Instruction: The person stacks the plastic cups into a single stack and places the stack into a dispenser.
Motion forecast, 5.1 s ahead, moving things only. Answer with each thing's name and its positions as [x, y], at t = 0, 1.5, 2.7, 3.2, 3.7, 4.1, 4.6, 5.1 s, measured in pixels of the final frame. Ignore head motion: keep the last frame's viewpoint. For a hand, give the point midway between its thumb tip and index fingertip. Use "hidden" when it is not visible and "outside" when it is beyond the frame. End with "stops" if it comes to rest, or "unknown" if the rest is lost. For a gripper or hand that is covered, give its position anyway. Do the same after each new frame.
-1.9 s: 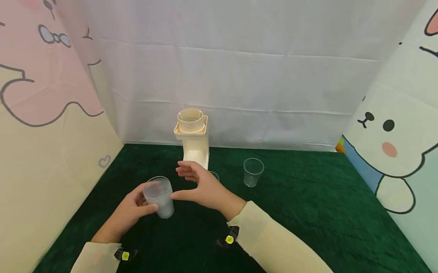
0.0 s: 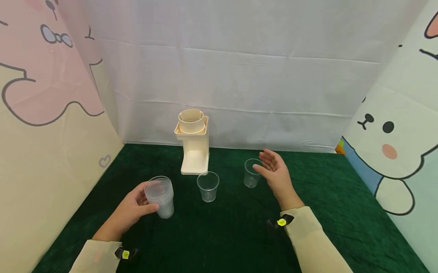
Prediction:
clear plastic cup: [253, 173] [253, 172] [244, 162] [232, 159] [214, 159] [196, 165] [180, 166] [162, 167]
right hand: [259, 158] [251, 165] [243, 154] [230, 151] [210, 152] [192, 157] [177, 157] [158, 159]

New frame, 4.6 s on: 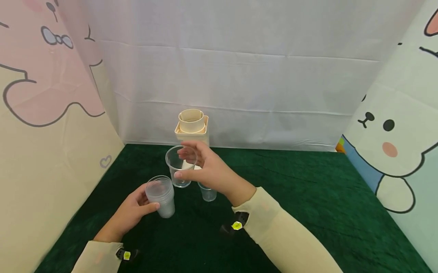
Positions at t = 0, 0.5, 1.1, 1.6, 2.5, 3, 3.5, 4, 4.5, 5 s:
clear plastic cup: [181, 166] [163, 167] [157, 172] [157, 176] [159, 185] [160, 191] [160, 191] hidden hidden hidden
right hand: [177, 157] [158, 159] [151, 163] [151, 168] [153, 175] [157, 182] [163, 188] [171, 193] [185, 187] [213, 173]

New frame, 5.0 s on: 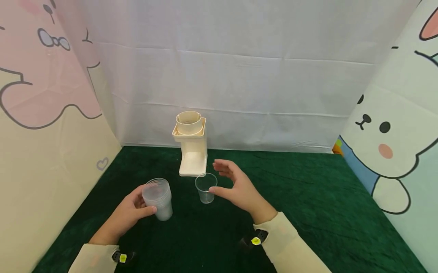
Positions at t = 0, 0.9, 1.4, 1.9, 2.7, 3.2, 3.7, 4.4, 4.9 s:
clear plastic cup: [206, 188] [206, 188] [205, 188] [205, 189] [206, 187] [205, 188] [204, 188] [199, 187] [191, 179]
right hand: [210, 175] [211, 178] [207, 181] [207, 179] [206, 180] [206, 181] [203, 181] [198, 178] [189, 172]

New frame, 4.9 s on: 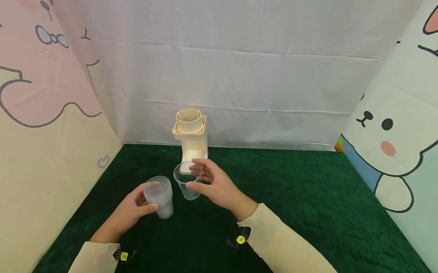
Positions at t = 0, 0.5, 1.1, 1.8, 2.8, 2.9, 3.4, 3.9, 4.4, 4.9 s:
clear plastic cup: [189, 180] [172, 173] [151, 171] [150, 179] [155, 183] [156, 184] [157, 190] [157, 190] hidden hidden
left hand: [156, 193] [156, 192] [155, 192] [156, 192] [156, 193] [156, 194] [154, 194] [152, 193] [147, 194] [148, 197]
right hand: [189, 171] [172, 165] [150, 163] [149, 169] [154, 174] [155, 176] [156, 180] [159, 184] [165, 188] [164, 197]

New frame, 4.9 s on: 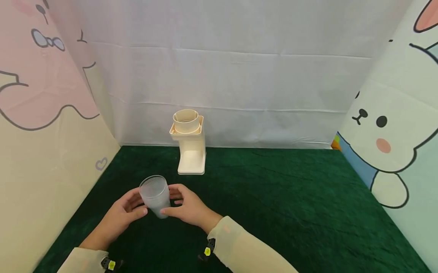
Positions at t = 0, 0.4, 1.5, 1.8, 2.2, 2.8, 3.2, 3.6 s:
stack of clear plastic cups: [156, 197] [156, 197] [164, 185] [170, 173] [175, 151] [181, 111] [182, 100] [182, 97]
left hand: [146, 198] [148, 197] [156, 184] [162, 171] [169, 148] [176, 108] [177, 95] [177, 92]
right hand: [162, 197] [159, 196] [166, 183] [173, 171] [178, 147] [184, 108] [184, 96] [184, 92]

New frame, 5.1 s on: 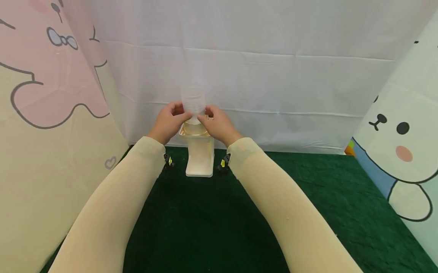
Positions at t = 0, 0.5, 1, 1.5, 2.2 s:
stack of clear plastic cups: [194, 107] [196, 117] [196, 115] [196, 115] [197, 123]

